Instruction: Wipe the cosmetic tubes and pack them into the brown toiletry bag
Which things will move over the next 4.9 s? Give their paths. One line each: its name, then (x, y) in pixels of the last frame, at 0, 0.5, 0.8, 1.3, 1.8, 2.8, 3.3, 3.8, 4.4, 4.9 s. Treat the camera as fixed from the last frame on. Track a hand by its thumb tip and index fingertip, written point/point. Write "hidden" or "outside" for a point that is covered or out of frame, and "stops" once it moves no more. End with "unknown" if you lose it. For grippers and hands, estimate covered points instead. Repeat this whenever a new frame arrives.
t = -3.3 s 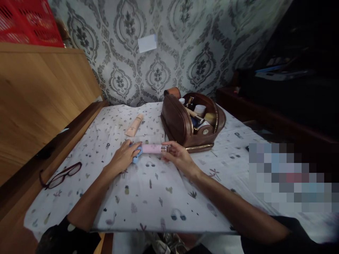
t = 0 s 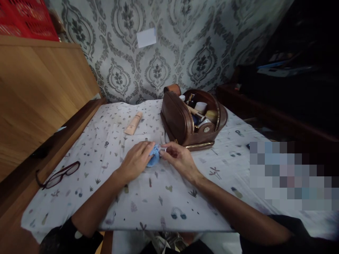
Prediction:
pink cosmetic tube with silver cap: (162, 150) (152, 150) (160, 153) (150, 151) (153, 152) (197, 142) (252, 98) (197, 106) (206, 102) (195, 109)
blue wiping cloth: (154, 156) (135, 146) (128, 153) (131, 159) (140, 142) (163, 144) (169, 118) (167, 129) (154, 142) (153, 143)
left hand: (151, 153)/(158, 143) (132, 144)/(138, 135) (158, 158)/(161, 146) (142, 153)/(137, 150) (146, 146)/(142, 134) (165, 141)/(174, 130) (167, 119)/(173, 105) (160, 132)/(171, 119) (148, 144)/(157, 134) (150, 145)/(156, 137)
right hand: (160, 151)/(160, 149) (162, 146)/(165, 151) (161, 146)/(165, 154) (158, 150)/(158, 148) (160, 148)/(161, 150) (235, 131)/(219, 147) (283, 103)/(263, 110) (199, 111)/(200, 109) (211, 99)/(211, 106) (201, 111)/(197, 118)

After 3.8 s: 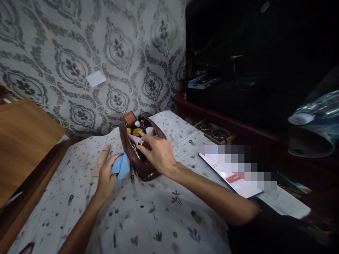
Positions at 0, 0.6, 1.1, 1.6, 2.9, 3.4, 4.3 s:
blue wiping cloth: (121, 167) (117, 180) (118, 181) stops
left hand: (115, 172)/(123, 155) (111, 186)/(120, 170) (113, 186)/(121, 173) (114, 186)/(121, 173) (113, 189)/(122, 174) stops
right hand: (139, 145)/(141, 141) (142, 134)/(148, 136) (140, 145)/(142, 149) (139, 146)/(138, 145) (138, 147)/(139, 144) (139, 148)/(138, 146) (139, 135)/(137, 133)

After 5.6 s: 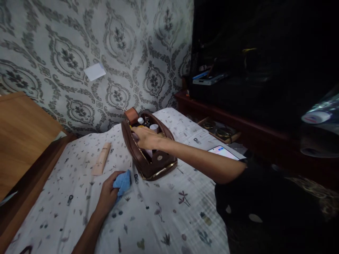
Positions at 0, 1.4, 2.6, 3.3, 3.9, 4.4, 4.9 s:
pink cosmetic tube with silver cap: (136, 138) (139, 143) (143, 150) stops
beige cosmetic tube: (102, 159) (102, 159) (117, 172) (117, 216) (116, 224) (112, 223) (110, 221)
blue wiping cloth: (122, 183) (107, 168) (116, 206) (95, 195) (88, 226) (84, 213) (85, 209)
left hand: (117, 189)/(126, 174) (103, 173)/(107, 162) (110, 197)/(113, 184) (87, 198)/(99, 183) (91, 193)/(89, 207) (75, 197)/(86, 203) (76, 196)/(87, 202)
right hand: (137, 144)/(130, 134) (139, 139)/(139, 142) (115, 175)/(109, 176) (100, 217)/(109, 217) (100, 237)/(111, 218) (98, 214)/(100, 213) (96, 220)/(104, 218)

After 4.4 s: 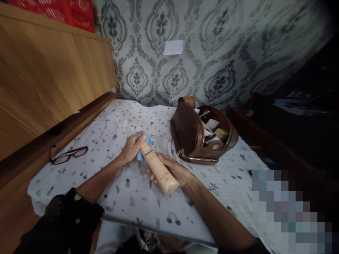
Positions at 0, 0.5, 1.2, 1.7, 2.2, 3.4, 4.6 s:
beige cosmetic tube: (157, 167) (157, 165) (155, 161) (158, 159) (158, 162) (161, 165) (159, 164)
left hand: (146, 134)/(144, 143) (146, 134)/(144, 143) (142, 129)/(140, 141) (143, 129)/(138, 142) (145, 138)/(149, 137) (147, 140)/(149, 136) (149, 141)/(151, 138)
right hand: (157, 155)/(148, 156) (156, 157)/(150, 161) (154, 161)/(155, 155) (156, 158)/(158, 153) (157, 157)/(154, 155) (162, 152)/(151, 154) (155, 162)/(152, 159)

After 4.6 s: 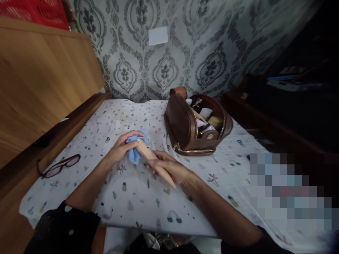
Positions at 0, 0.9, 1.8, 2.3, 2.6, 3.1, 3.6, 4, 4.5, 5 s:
beige cosmetic tube: (154, 162) (159, 165) (162, 153) (158, 159) (161, 159) (164, 150) (148, 149) (149, 147) (150, 145) (147, 147)
blue wiping cloth: (135, 148) (141, 143) (163, 157) (144, 142) (155, 148) (156, 157) (135, 150) (130, 151) (139, 138) (141, 139)
left hand: (140, 141)/(143, 137) (143, 140)/(147, 136) (156, 160)/(168, 151) (142, 140)/(144, 131) (151, 150)/(160, 139) (158, 156)/(157, 147) (142, 148)/(143, 146) (136, 141)/(134, 147) (137, 137)/(143, 128) (139, 136)/(137, 147)
right hand: (147, 162)/(145, 159) (152, 154)/(146, 154) (162, 141)/(161, 145) (159, 142)/(155, 145) (163, 140)/(159, 143) (169, 137)/(166, 140) (167, 137)/(165, 135) (163, 140)/(166, 140) (156, 146)/(161, 141) (153, 153)/(158, 143)

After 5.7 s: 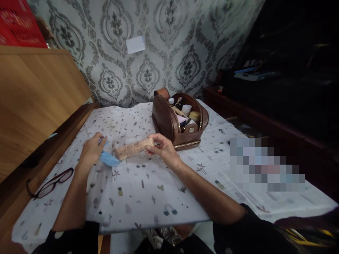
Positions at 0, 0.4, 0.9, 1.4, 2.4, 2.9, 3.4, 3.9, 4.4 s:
beige cosmetic tube: (133, 149) (120, 152) (136, 149) (135, 149) (139, 150) (141, 143) (149, 154) (154, 158) (147, 142)
blue wiping cloth: (109, 158) (148, 148) (125, 160) (122, 160) (134, 147) (132, 146) (134, 139) (133, 148) (133, 142)
left hand: (106, 137)/(105, 140) (150, 144)/(150, 136) (132, 156)/(125, 151) (129, 155)/(121, 151) (138, 158)/(136, 147) (137, 154)/(132, 142) (143, 140)/(136, 133) (143, 136)/(142, 134) (142, 127)/(138, 130)
right hand: (146, 147)/(149, 138) (143, 152)/(148, 145) (145, 149)/(148, 142) (146, 143)/(149, 145) (144, 149)/(143, 143) (148, 142)/(149, 136) (150, 141)/(147, 145) (150, 135)/(143, 151) (140, 152)/(145, 149)

